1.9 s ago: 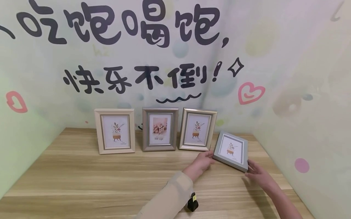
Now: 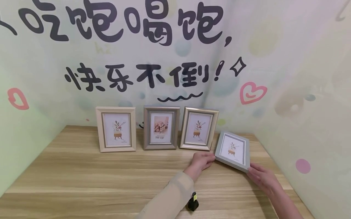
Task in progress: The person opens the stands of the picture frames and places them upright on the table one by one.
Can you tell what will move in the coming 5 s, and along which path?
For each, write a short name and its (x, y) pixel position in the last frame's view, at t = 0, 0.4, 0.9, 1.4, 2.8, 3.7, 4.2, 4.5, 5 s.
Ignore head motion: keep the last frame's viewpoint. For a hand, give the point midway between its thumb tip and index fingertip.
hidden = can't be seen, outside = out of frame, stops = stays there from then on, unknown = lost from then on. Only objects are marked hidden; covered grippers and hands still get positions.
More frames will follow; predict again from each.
gray-green picture frame: (233, 151) (237, 144) (237, 140) (232, 139) (226, 154) stops
left hand: (214, 156) (214, 155) (211, 154) (208, 155) (202, 161) stops
right hand: (246, 166) (249, 166) (245, 160) (242, 158) (234, 165) (254, 150) (247, 147) (237, 147) (227, 143)

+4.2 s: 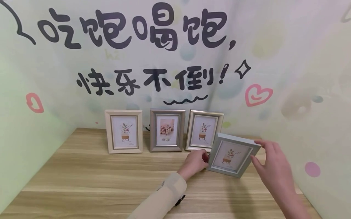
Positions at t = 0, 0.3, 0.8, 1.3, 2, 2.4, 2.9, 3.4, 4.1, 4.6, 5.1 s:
gray-green picture frame: (233, 156) (232, 156) (232, 156) (232, 156) (233, 156) (233, 156) (233, 156) (233, 156) (231, 158) (225, 160) (221, 166)
left hand: (207, 163) (207, 163) (207, 163) (207, 163) (206, 163) (206, 163) (206, 163) (206, 163) (206, 165) (199, 162) (193, 159)
right hand: (253, 149) (243, 148) (233, 144) (231, 144) (230, 144) (232, 142) (232, 141) (232, 141) (233, 142) (233, 146) (228, 152)

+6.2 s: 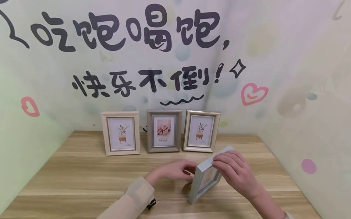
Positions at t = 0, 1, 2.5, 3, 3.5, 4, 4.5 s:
gray-green picture frame: (210, 174) (216, 168) stops
left hand: (198, 176) (205, 177) (203, 168) (204, 168) (203, 168) (202, 168) (201, 180)
right hand: (215, 164) (221, 158) (232, 146) (224, 157) (222, 160) stops

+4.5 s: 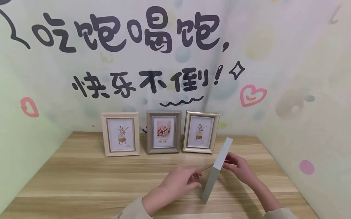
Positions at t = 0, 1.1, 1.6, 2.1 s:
gray-green picture frame: (217, 169) (222, 164) (242, 148) (246, 136)
left hand: (201, 181) (208, 183) (207, 185) (200, 184)
right hand: (220, 161) (227, 157) (248, 146) (256, 140)

